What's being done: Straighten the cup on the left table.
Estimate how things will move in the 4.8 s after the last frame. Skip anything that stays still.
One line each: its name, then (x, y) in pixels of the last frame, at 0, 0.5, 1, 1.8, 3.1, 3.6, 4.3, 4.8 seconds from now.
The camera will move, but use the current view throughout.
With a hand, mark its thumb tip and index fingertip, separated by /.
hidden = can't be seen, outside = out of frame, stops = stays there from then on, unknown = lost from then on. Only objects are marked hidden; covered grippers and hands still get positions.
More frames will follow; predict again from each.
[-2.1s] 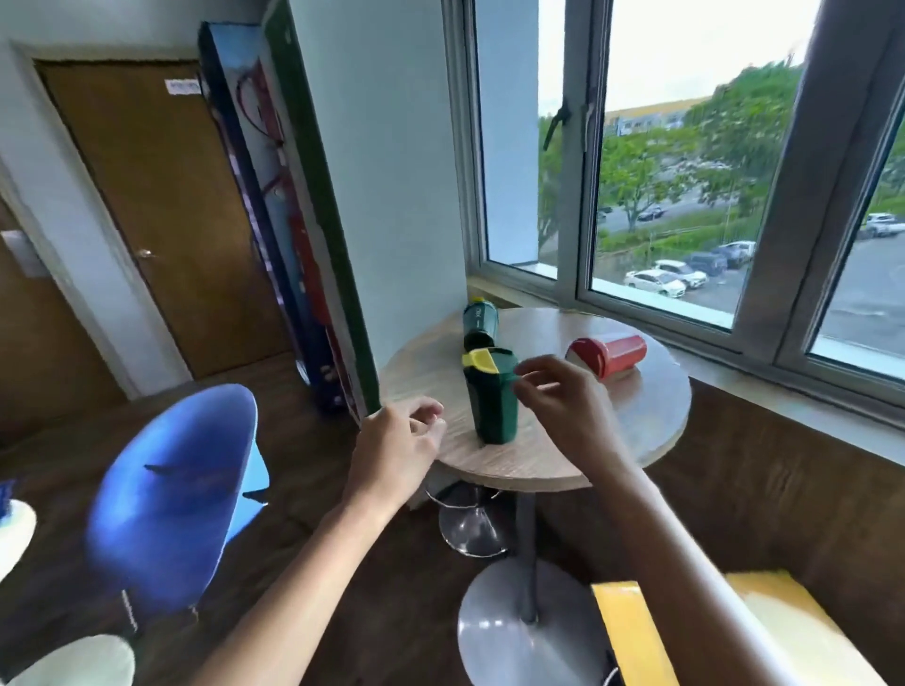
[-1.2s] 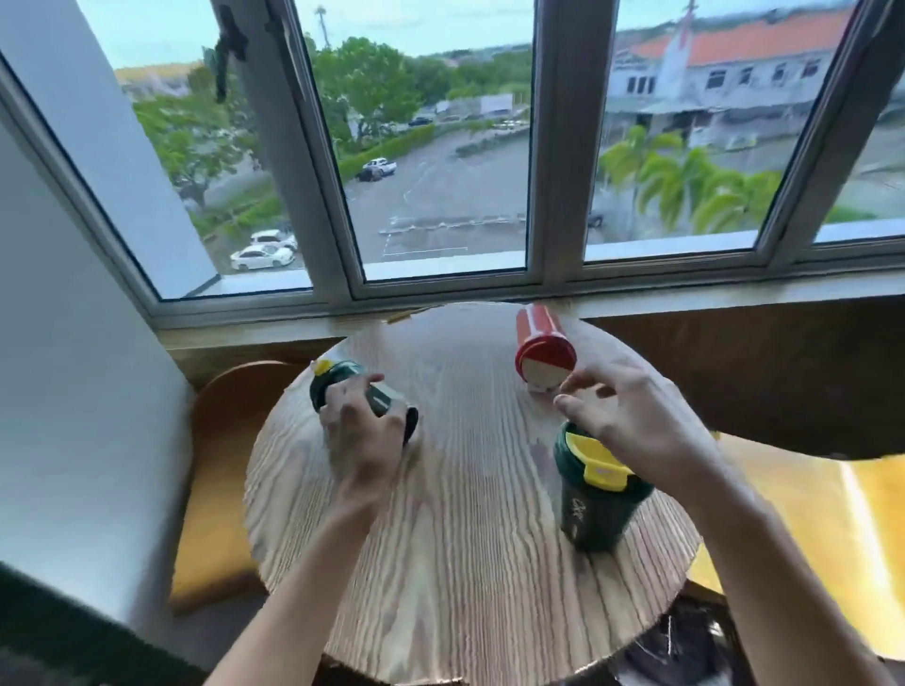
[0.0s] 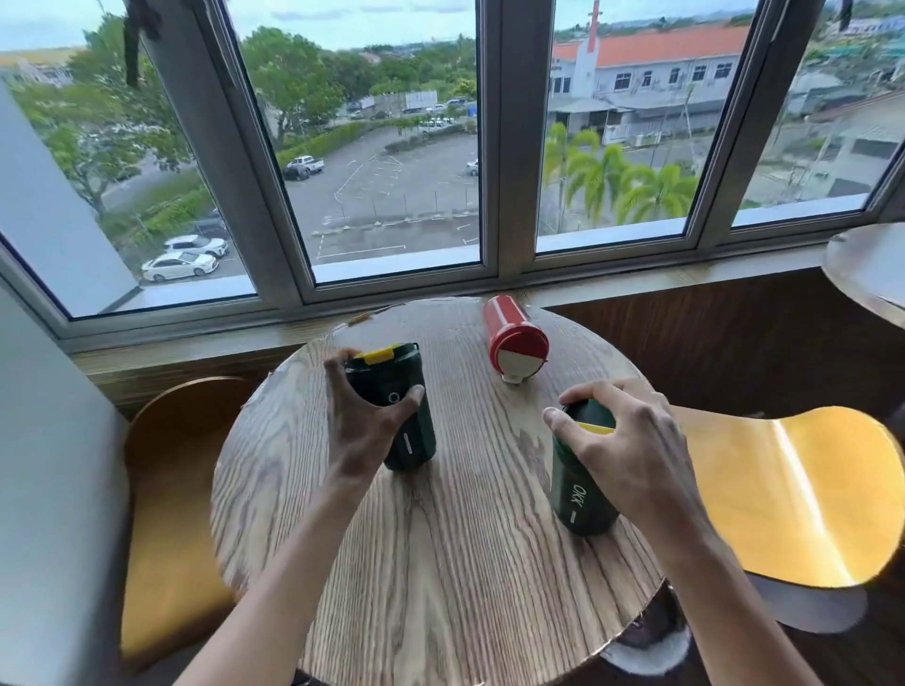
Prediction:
green tumbler with yellow lid flap: (394, 406) (425, 411) stops
green tumbler with yellow lid flap: (585, 468) (586, 468) (586, 467) (587, 468) (487, 399) stops
left hand: (419, 391)/(362, 355) (452, 427)/(409, 373) (443, 402)/(404, 366) (457, 400)/(393, 364) (441, 416)/(393, 369) (444, 414)/(395, 369) (448, 393)/(422, 367) (424, 390)/(412, 381)
right hand: (547, 416)/(562, 404) (548, 414)/(562, 402) (550, 415)/(562, 403) (553, 413)/(567, 393) (462, 412)/(488, 358) (462, 415)/(487, 361) (528, 344)/(520, 322) (508, 348)/(511, 317)

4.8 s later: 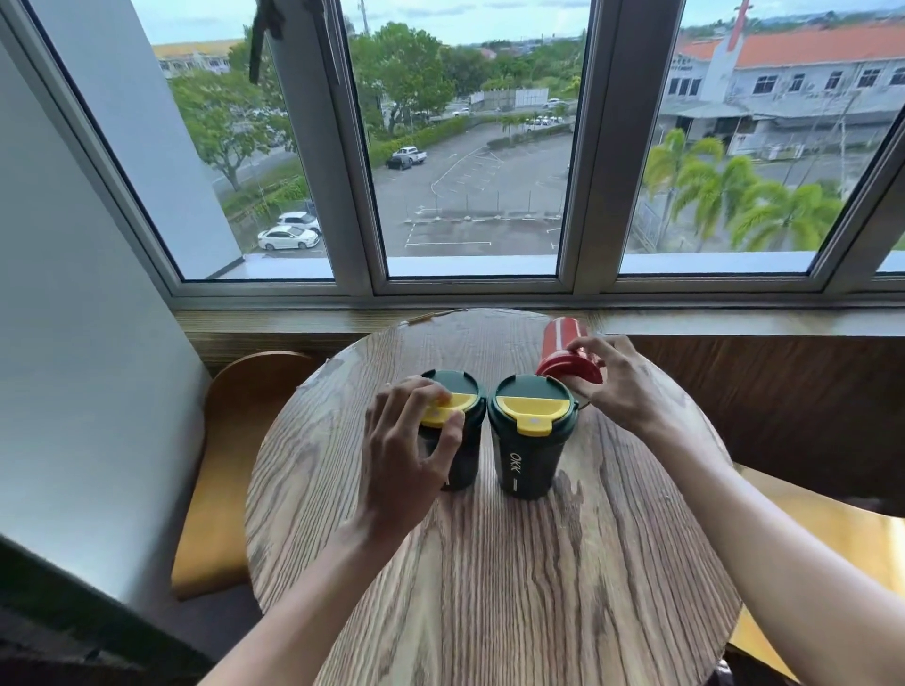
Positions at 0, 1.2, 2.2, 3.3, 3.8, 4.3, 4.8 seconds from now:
red tumbler with white lid flap: (568, 352) (521, 360) (499, 345) (490, 366) stops
right hand: (561, 379)/(572, 346) (531, 403)/(505, 335) (505, 347)/(495, 311) (505, 373)/(480, 336) (511, 362)/(490, 337) (509, 361)/(491, 340) (498, 367)/(473, 322)

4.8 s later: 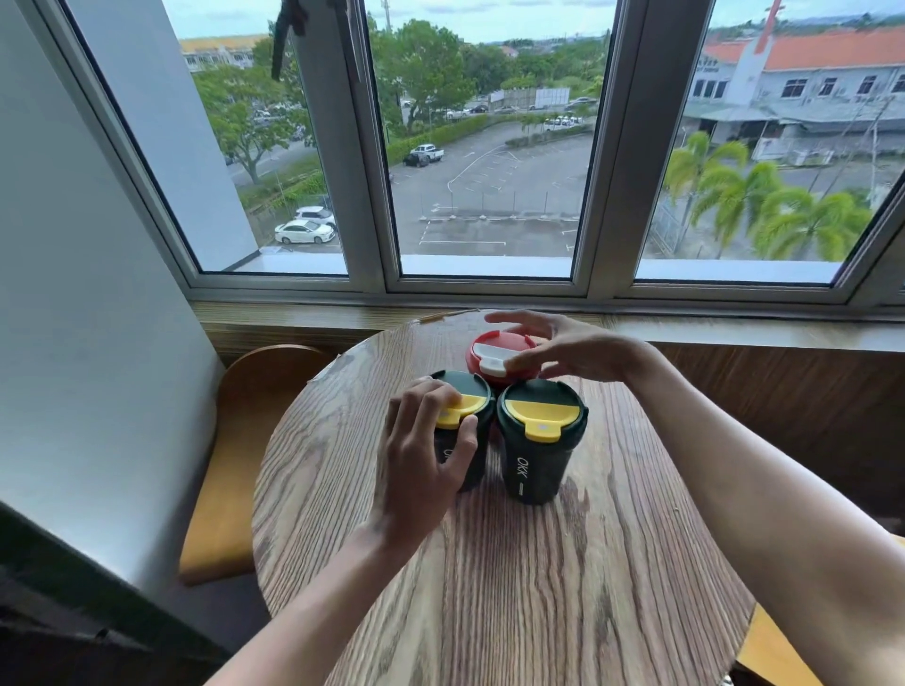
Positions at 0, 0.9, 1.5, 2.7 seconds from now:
right hand: (508, 370)/(485, 323) (449, 331)/(488, 323) (456, 344)/(483, 327) (482, 334)/(510, 328)

